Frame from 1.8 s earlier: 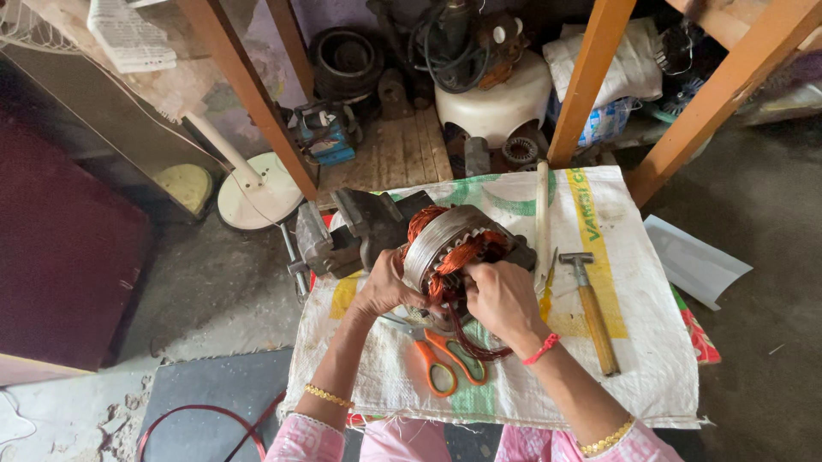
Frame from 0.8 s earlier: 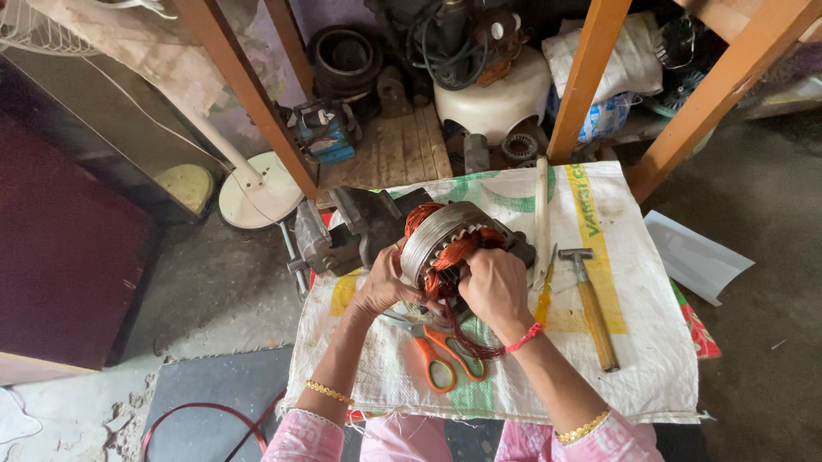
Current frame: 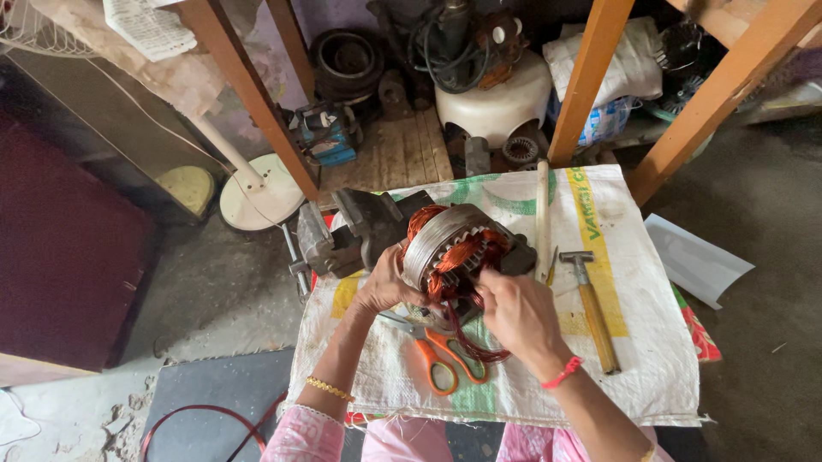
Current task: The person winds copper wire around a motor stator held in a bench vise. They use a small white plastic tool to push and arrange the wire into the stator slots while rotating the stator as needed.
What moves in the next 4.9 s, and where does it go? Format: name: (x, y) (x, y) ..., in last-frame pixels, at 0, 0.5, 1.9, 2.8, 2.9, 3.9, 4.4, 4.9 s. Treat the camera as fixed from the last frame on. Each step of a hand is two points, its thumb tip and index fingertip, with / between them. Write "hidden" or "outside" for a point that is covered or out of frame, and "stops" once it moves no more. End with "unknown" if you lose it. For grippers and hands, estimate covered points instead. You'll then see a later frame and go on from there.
thin flat tan stick tool: (477, 275) hidden hidden hidden hidden (476, 297) hidden hidden
right hand: (488, 288)/(487, 291) (462, 276)/(466, 280) (475, 283)/(470, 282) (472, 273)/(464, 262) (469, 272)/(463, 264) (478, 287)/(480, 292) (469, 275)/(466, 273) (476, 277)/(470, 277)

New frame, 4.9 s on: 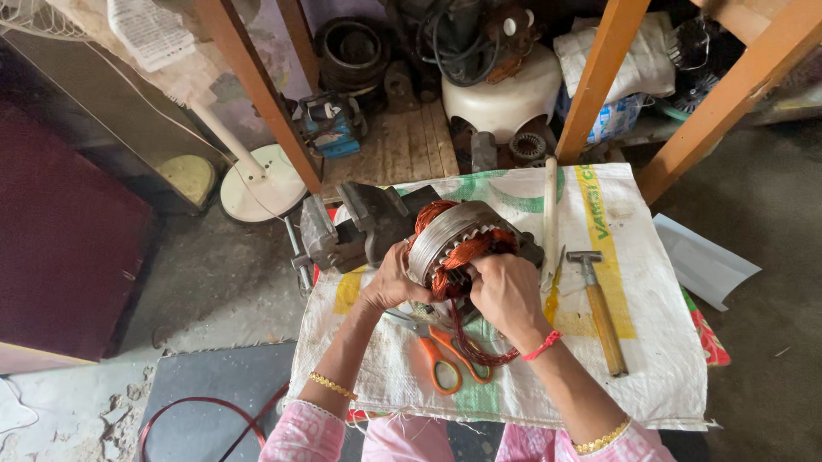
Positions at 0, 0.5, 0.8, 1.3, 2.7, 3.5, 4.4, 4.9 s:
thin flat tan stick tool: hidden hidden (482, 265) hidden hidden (487, 301) hidden hidden
right hand: (484, 276)/(478, 275) (485, 285)/(481, 282) (490, 272)/(492, 275) (473, 279)/(473, 280) (479, 276)/(475, 272) (493, 288)/(489, 290) (475, 281)/(472, 279) (491, 283)/(488, 289)

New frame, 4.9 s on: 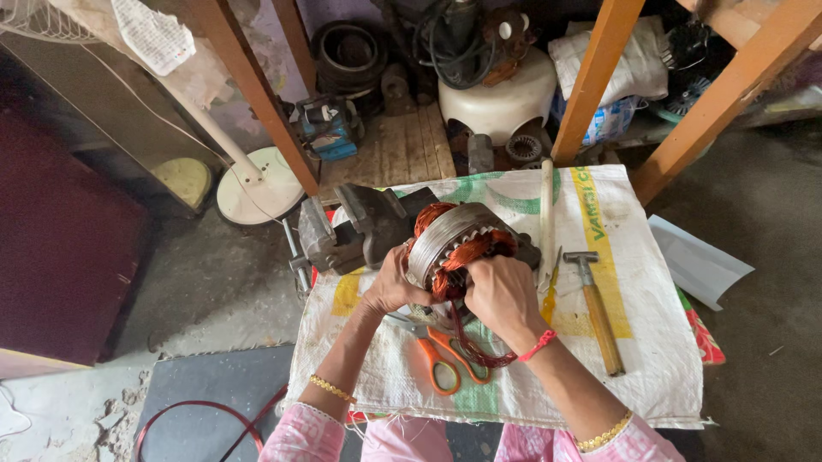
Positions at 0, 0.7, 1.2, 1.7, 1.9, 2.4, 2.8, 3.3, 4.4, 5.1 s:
dark copper wire coil: (474, 352) (474, 352) (474, 352) (474, 352) (474, 352) (474, 352) (465, 340) (465, 337) (463, 321) (462, 337)
left hand: (439, 301)/(442, 256) (438, 299)/(440, 250) (438, 298)/(439, 249) (439, 297)/(440, 254) (437, 297)/(439, 248) (437, 297)/(440, 252) (436, 297)/(438, 249) (433, 296)/(432, 247) (433, 303)/(410, 244) (434, 299)/(428, 249)
right hand: (490, 283)/(486, 290) (479, 266)/(474, 265) (480, 279)/(476, 278) (480, 283)/(478, 284) (495, 293)/(489, 288) (507, 280)/(519, 266) (479, 284)/(473, 268) (476, 285)/(473, 278) (467, 303)/(479, 304) (474, 291)/(478, 289)

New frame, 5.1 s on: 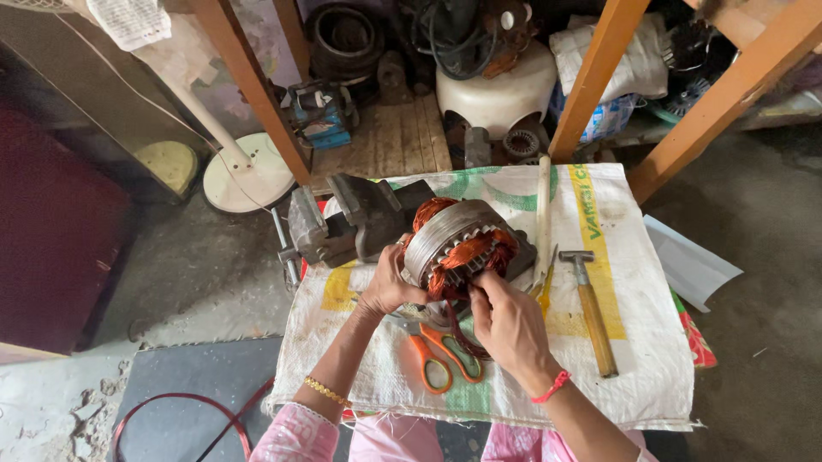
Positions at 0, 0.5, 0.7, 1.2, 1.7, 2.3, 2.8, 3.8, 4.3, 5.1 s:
dark copper wire coil: (462, 338) (461, 340) (464, 343) (466, 343) (466, 332) (459, 333) (454, 311) (452, 309) (457, 329) (469, 343)
left hand: (434, 298)/(429, 245) (434, 296)/(431, 251) (434, 296)/(417, 247) (432, 297)/(408, 239) (431, 295)/(414, 240) (431, 304)/(434, 246) (398, 237)/(430, 227) (433, 241)/(423, 225) (437, 241)/(431, 221) (441, 237)/(436, 226)
right hand: (476, 290)/(480, 289) (470, 274)/(474, 269) (472, 275)/(477, 270) (468, 284)/(478, 276) (476, 282)/(474, 277) (474, 296)/(475, 285) (473, 299)/(466, 272) (468, 296)/(472, 307) (473, 303)/(469, 279) (476, 287)/(474, 273)

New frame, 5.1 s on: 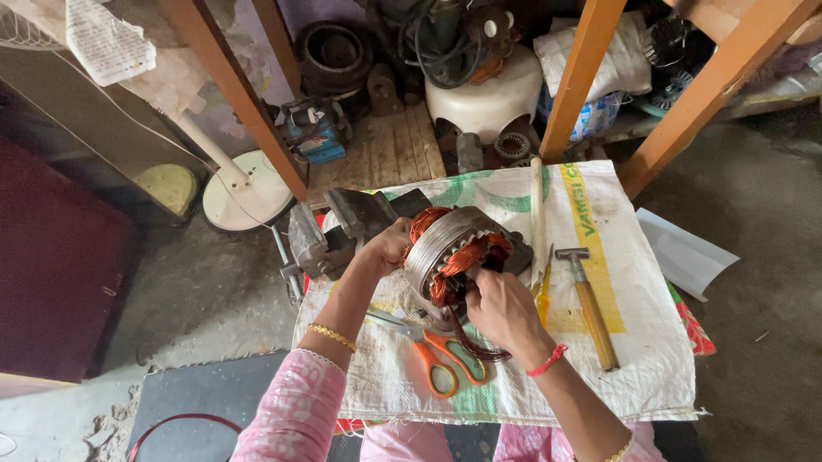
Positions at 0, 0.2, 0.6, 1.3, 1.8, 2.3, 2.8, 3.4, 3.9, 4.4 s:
left hand: (436, 241)/(432, 230) (435, 239)/(426, 228) (433, 252)/(437, 245) (432, 238)/(425, 227) (433, 248)/(424, 231) (437, 250)/(430, 228) (439, 256)/(425, 225) (438, 253)/(429, 221) (438, 259)/(428, 217) (443, 256)/(453, 228)
right hand: (473, 288)/(470, 275) (473, 287)/(475, 277) (472, 288)/(470, 278) (472, 292)/(471, 287) (481, 294)/(477, 287) (482, 302)/(470, 282) (480, 307)/(471, 281) (480, 295)/(476, 283) (479, 299)/(477, 290) (489, 307)/(475, 289)

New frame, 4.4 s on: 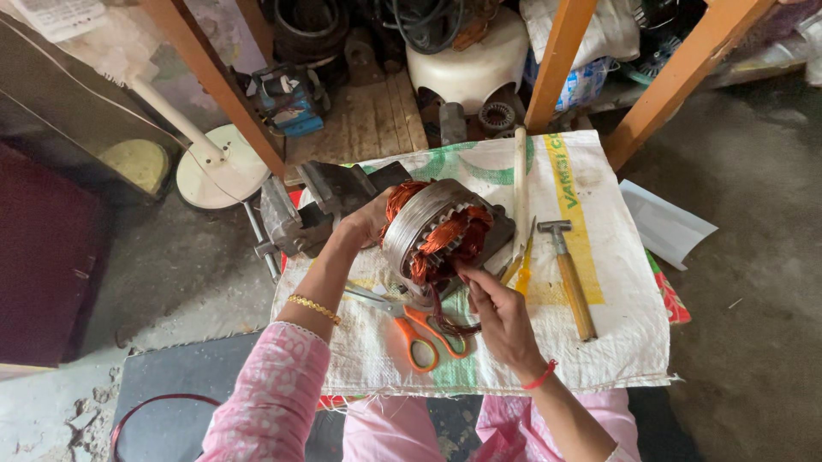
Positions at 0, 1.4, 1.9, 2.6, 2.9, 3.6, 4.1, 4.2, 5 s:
dark copper wire coil: (450, 322) (468, 329) (462, 316) (461, 317) (464, 326) stops
small white plastic strip: hidden hidden hidden hidden hidden hidden (475, 260) (455, 261) hidden
left hand: (425, 235)/(435, 206) (431, 229)/(421, 193) (419, 236)/(432, 205) (422, 235)/(433, 199) (422, 239)/(432, 195) (424, 237)/(430, 204) (424, 235)/(427, 202) (427, 235)/(422, 199) (424, 233)/(417, 196)
right hand: (471, 285)/(457, 267) (477, 320)/(515, 287) (424, 348)/(445, 339) (431, 353)/(451, 344) (505, 307)/(531, 267) (549, 281)/(547, 270) (491, 270)/(485, 260) (477, 269)/(468, 260) (473, 275)/(460, 266)

